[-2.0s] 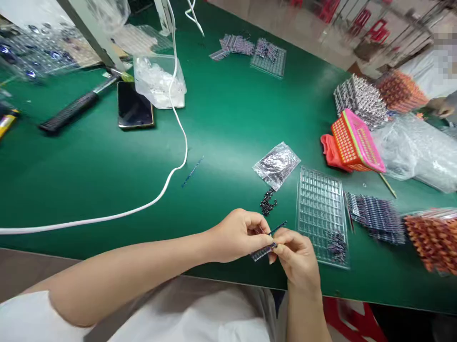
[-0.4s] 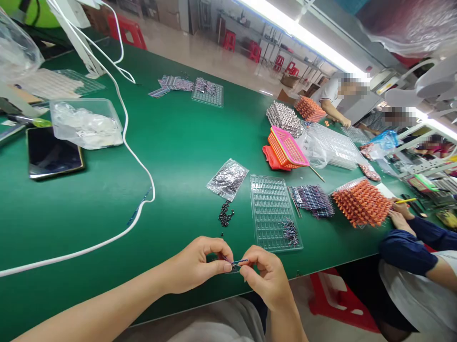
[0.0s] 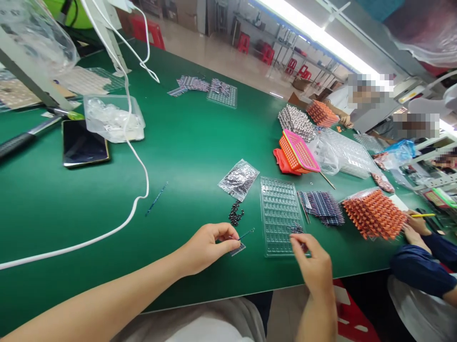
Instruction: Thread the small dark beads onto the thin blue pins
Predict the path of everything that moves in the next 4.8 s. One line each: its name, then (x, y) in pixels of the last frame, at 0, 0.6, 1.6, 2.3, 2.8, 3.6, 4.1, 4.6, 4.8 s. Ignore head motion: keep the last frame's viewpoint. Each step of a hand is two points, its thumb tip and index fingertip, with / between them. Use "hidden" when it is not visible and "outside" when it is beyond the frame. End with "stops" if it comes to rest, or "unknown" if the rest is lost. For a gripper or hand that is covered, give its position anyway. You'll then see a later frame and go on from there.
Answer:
bunch of thin blue pins: (239, 246) (226, 218) (228, 222) (240, 243) stops
left hand: (241, 243)/(238, 248) (229, 213)/(225, 215) (230, 215)/(226, 218) (242, 239)/(236, 239) stops
right hand: (293, 241)/(290, 239) (242, 238)/(237, 238) (235, 236)/(227, 234) (251, 238)/(250, 239) (251, 243)/(251, 240) (250, 243)/(250, 239) stops

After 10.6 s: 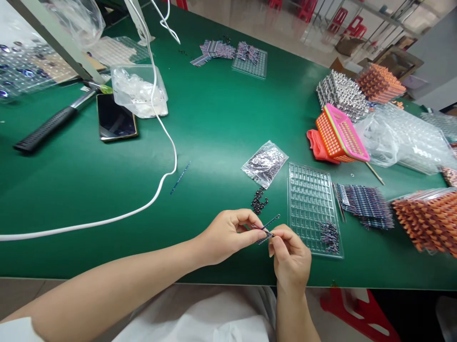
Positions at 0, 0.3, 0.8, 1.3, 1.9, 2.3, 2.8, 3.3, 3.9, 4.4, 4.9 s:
bunch of thin blue pins: (265, 234) (265, 234) (265, 234) (264, 235) (262, 238) (260, 243) (259, 245) (257, 249) stops
small dark bead: (272, 235) (272, 234) (271, 234) (271, 235) (272, 235) (270, 240) (269, 239) (267, 244) (267, 245) (266, 247) (265, 249)
left hand: (267, 235)/(262, 234) (267, 234)/(262, 234) (267, 235)/(263, 234) (267, 236)/(262, 235) (266, 234)/(264, 233) (265, 239)/(261, 239) (264, 239)/(258, 238) (265, 243)/(259, 243) (264, 245)/(260, 246) (262, 246)/(260, 249) (262, 246)/(258, 251)
right hand: (274, 236)/(272, 235) (274, 236)/(272, 235) (273, 236)/(272, 235) (273, 236)/(270, 235) (274, 234)/(270, 237) (272, 238)/(269, 239) (272, 238)/(267, 238) (268, 244)/(268, 242) (267, 244)/(266, 242) (266, 246)/(266, 244) (267, 249)/(266, 246)

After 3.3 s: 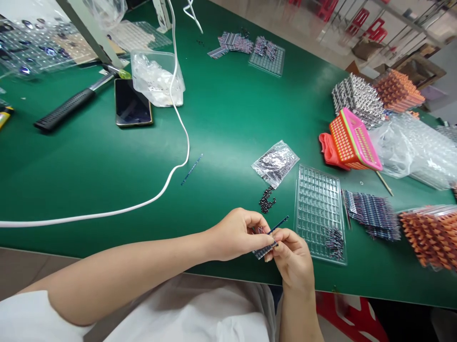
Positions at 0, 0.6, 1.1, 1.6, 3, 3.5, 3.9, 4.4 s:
bunch of thin blue pins: (266, 248) (265, 248) (264, 250) (264, 251) (273, 232) (270, 240) (272, 250) (267, 213)
small dark bead: (276, 244) (275, 245) (274, 247) (273, 249) (278, 233) (273, 239) (284, 250) hidden
left hand: (274, 243)/(267, 242) (273, 244)/(268, 245) (271, 245)/(268, 248) (271, 246)/(267, 250) (274, 231)/(271, 232) (274, 236)/(267, 243) (276, 246)/(267, 249) (269, 209)/(262, 211)
right hand: (277, 244)/(276, 242) (275, 243)/(274, 242) (274, 246)/(274, 244) (275, 249)/(274, 245) (280, 236)/(278, 232) (278, 241)/(273, 240) (292, 251)/(285, 251) (347, 238)/(341, 232)

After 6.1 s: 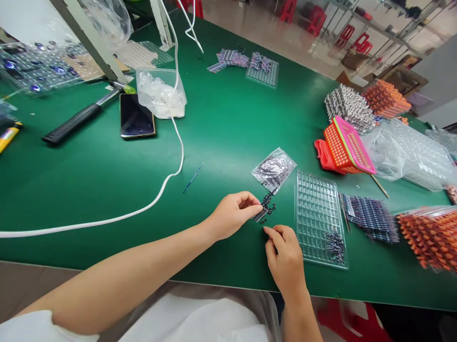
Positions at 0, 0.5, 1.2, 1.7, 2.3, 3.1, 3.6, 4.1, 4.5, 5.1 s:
bunch of thin blue pins: (260, 213) (261, 212) (261, 211) (261, 212) (261, 212) (261, 214) (264, 216) (277, 236) stops
left hand: (264, 208)/(260, 209) (264, 207)/(259, 209) (264, 207)/(259, 209) (263, 207)/(259, 209) (263, 207)/(259, 210) (263, 208)/(259, 210) (266, 213)/(261, 215) (277, 236)/(274, 238) (275, 236)/(274, 239) (279, 238)/(275, 239)
right hand: (273, 237)/(263, 228) (280, 239)/(270, 233) (278, 237)/(272, 230) (273, 238)/(267, 230) (271, 237)/(264, 228) (267, 235)/(262, 229) (272, 230)/(266, 232) (286, 235)/(281, 237) (285, 238)/(282, 237) (284, 240)/(286, 237)

